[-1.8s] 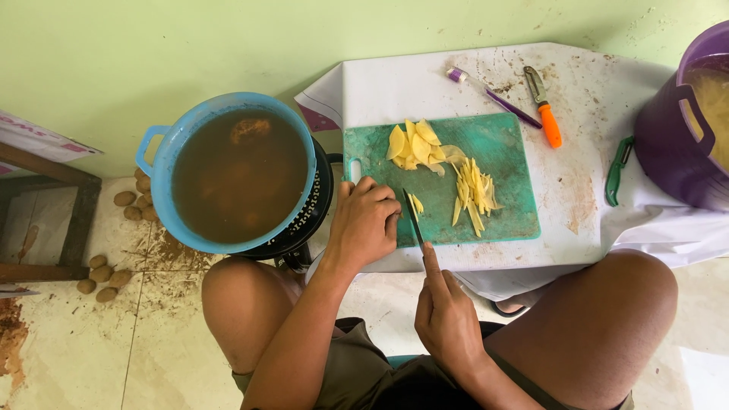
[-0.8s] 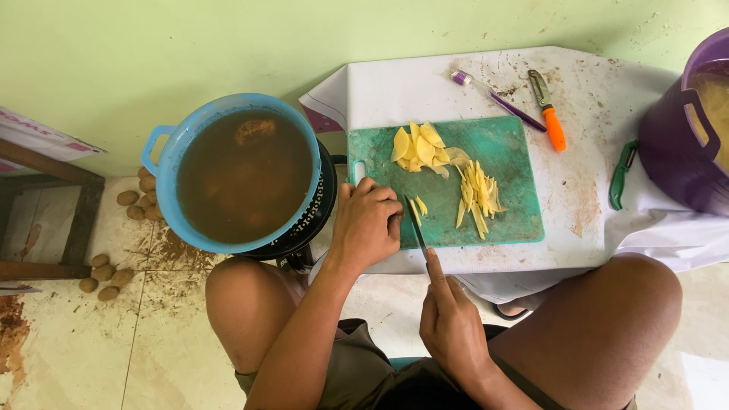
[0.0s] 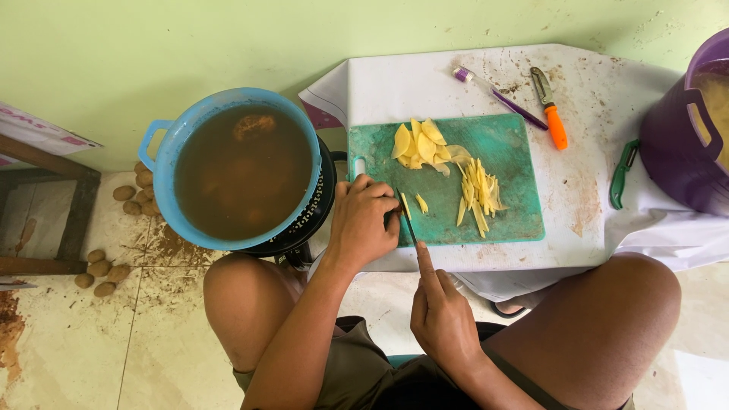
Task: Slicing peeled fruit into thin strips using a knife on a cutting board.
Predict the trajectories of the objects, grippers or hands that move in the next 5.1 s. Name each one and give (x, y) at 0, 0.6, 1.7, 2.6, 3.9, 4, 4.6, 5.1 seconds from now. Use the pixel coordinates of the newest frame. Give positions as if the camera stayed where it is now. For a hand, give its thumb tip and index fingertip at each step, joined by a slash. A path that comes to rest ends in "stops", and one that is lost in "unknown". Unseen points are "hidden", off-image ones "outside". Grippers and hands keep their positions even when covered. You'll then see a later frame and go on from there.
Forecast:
black-handled kitchen knife: (416, 243) (435, 241) (442, 241) (474, 234) (478, 219) (477, 219) (446, 233) (432, 238)
small bunch of thin yellow strips: (421, 203) (423, 203) (431, 199) (467, 200) hidden hidden hidden hidden
half-moon yellow fruit slice: (402, 140) (402, 140) (402, 140) (402, 140) (405, 134) (400, 135) (410, 203) (410, 209)
left hand: (390, 215)/(396, 211) (393, 214)/(398, 217) (429, 240)/(432, 205) (401, 204)/(405, 181) (404, 152)/(395, 157) (401, 153)/(395, 156) (404, 200)/(405, 188) (401, 206)/(401, 202)
right hand: (425, 292)/(424, 244) (446, 284)/(443, 241) (454, 276)/(439, 243) (482, 267)/(486, 233) (481, 255)/(492, 220) (481, 256)/(490, 220) (451, 267)/(457, 231) (443, 275)/(441, 236)

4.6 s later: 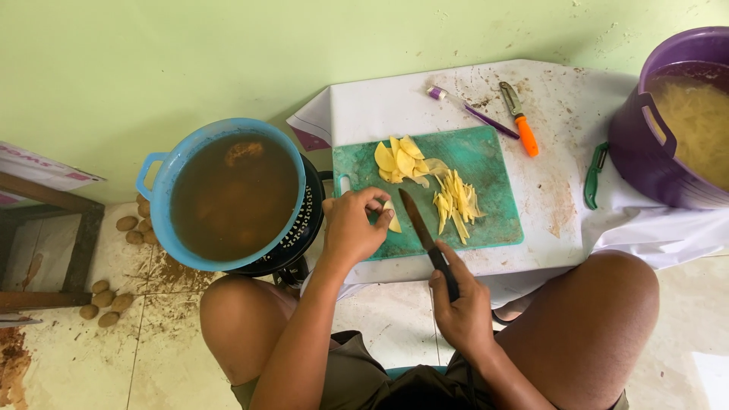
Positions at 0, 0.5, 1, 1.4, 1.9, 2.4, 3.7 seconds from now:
black-handled kitchen knife: (429, 245) (416, 250) (407, 251) (408, 250) (415, 251) (427, 249) (404, 237)
left hand: (388, 215)/(388, 203) (386, 221)/(386, 217) stops
right hand: (436, 277)/(439, 242) (429, 285)/(424, 247) (422, 290)/(414, 249) (424, 290)/(415, 249) (431, 290)/(421, 250) (441, 289)/(433, 249) (420, 277)/(409, 239)

